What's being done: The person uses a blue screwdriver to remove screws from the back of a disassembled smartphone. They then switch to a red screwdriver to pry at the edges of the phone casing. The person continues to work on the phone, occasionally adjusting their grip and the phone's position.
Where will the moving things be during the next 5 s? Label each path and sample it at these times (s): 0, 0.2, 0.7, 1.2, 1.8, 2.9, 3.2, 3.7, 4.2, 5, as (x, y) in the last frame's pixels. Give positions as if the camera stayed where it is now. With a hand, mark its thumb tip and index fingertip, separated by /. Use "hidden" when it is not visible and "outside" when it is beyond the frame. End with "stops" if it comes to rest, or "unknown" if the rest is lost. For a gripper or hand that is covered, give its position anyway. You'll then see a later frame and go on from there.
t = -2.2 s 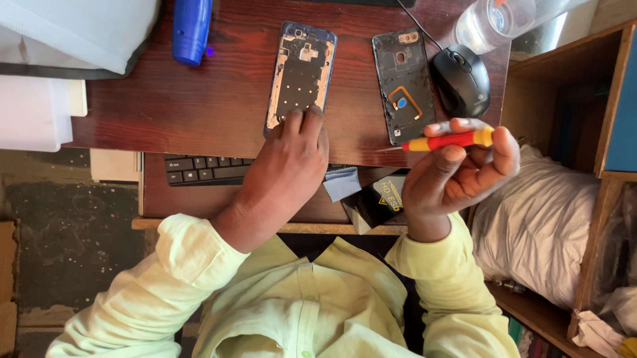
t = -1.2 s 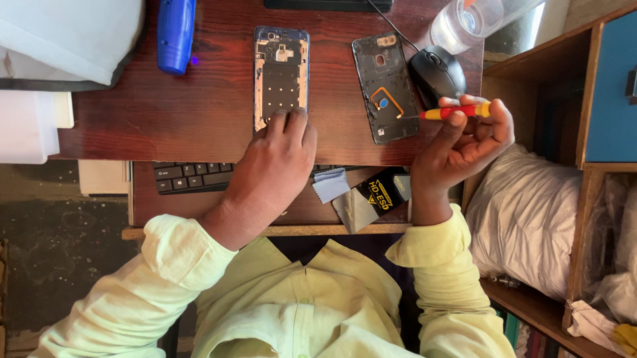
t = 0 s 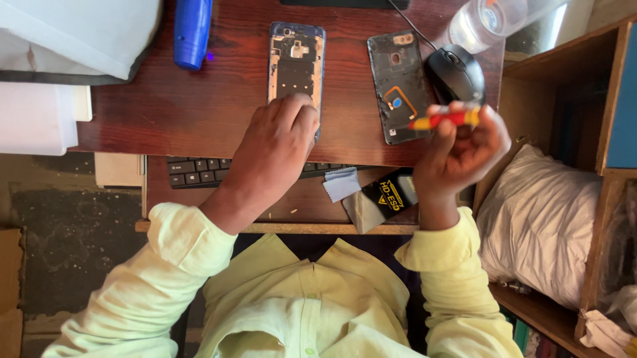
red and yellow screwdriver: (445, 120) (383, 137) (351, 128) (342, 132) (344, 121) (345, 124) (350, 135) (363, 126) (348, 135) (348, 132)
blue smartphone with exposed internals: (296, 81) (297, 81) (300, 84) (301, 86) (300, 89) (307, 87) (313, 96) (313, 92) stops
left hand: (315, 130)/(312, 124) (314, 143)/(313, 134) (317, 153)/(302, 115) (316, 153)/(298, 109) (316, 154)/(295, 110) (308, 158)/(297, 102) (309, 164)/(306, 111) (309, 159)/(302, 105) stops
right hand: (448, 123)/(485, 112) (382, 147)/(417, 131) (350, 133)/(372, 120) (331, 144)/(357, 120) (346, 138)/(363, 106) (344, 148)/(372, 113) (351, 155)/(376, 120) (369, 134)/(388, 107) (355, 146)/(375, 126) (350, 142)/(373, 122)

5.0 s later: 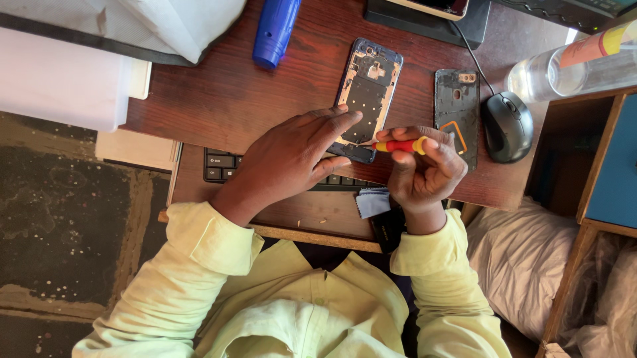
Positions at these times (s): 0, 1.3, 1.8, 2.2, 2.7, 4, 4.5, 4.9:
red and yellow screwdriver: (399, 146) (388, 143) (384, 140) (382, 143) (382, 143) (381, 145) (366, 143) (363, 141)
right hand: (397, 156)/(430, 140) (377, 155)/(409, 131) (377, 165)/(405, 130) (375, 155)/(397, 130) (378, 156)/(400, 129) (377, 155)/(415, 139) (360, 151)/(392, 132) (350, 153)/(387, 128)

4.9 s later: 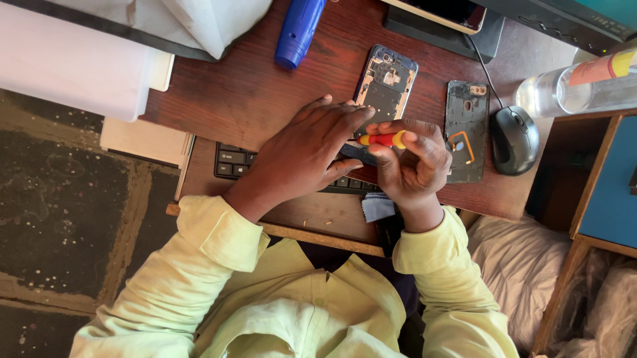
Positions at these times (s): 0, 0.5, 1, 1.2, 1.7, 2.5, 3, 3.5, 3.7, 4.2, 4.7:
red and yellow screwdriver: (381, 140) (372, 142) (377, 137) (374, 134) (377, 135) (381, 136) (379, 139) (415, 134) (451, 129) (472, 116) (450, 133)
blue smartphone with exposed internals: (380, 104) (380, 108) (379, 105) (381, 104) (385, 102) (386, 103) (385, 105) (384, 107) (383, 107) (384, 108) (370, 116)
left hand: (358, 167)/(370, 107) (357, 169)/(361, 103) (357, 169)/(363, 103) (360, 166)/(362, 101) (359, 166)/(364, 103) (360, 165)/(365, 102) (357, 167)/(365, 98) (363, 168)/(364, 90) (371, 168)/(361, 96) (366, 150)/(360, 88) (342, 151)/(356, 81)
right hand: (365, 152)/(407, 129) (363, 156)/(396, 132) (367, 148)/(400, 126) (366, 151)/(399, 124) (362, 155)/(398, 125) (369, 154)/(397, 127) (371, 147)/(398, 122) (415, 148)/(450, 130) (450, 140)/(491, 126) (466, 122)/(507, 112) (442, 140)/(482, 132)

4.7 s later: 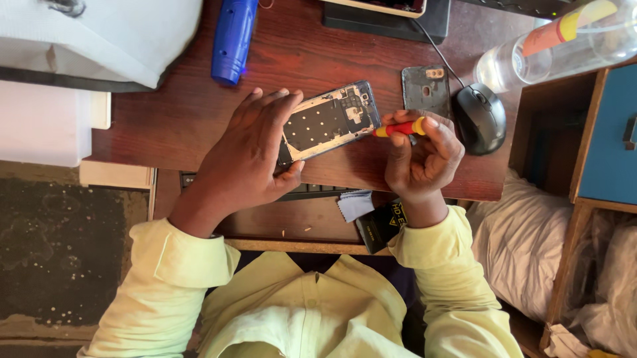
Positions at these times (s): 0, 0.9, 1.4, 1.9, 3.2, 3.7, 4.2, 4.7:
red and yellow screwdriver: (400, 128) (388, 134) (395, 134) (396, 133) (419, 122) (415, 127) (411, 133) (411, 129)
left hand: (302, 162)/(296, 94) (308, 163)/(298, 94) (310, 177)/(291, 95) (309, 172)/(286, 90) (306, 170)/(283, 87) stops
right hand: (396, 137)/(429, 123) (365, 144)/(408, 126) (392, 145)/(422, 122) (393, 141)/(423, 122) (415, 126)/(447, 111) (397, 127)/(441, 121) (409, 133)/(440, 119) (404, 138)/(437, 120)

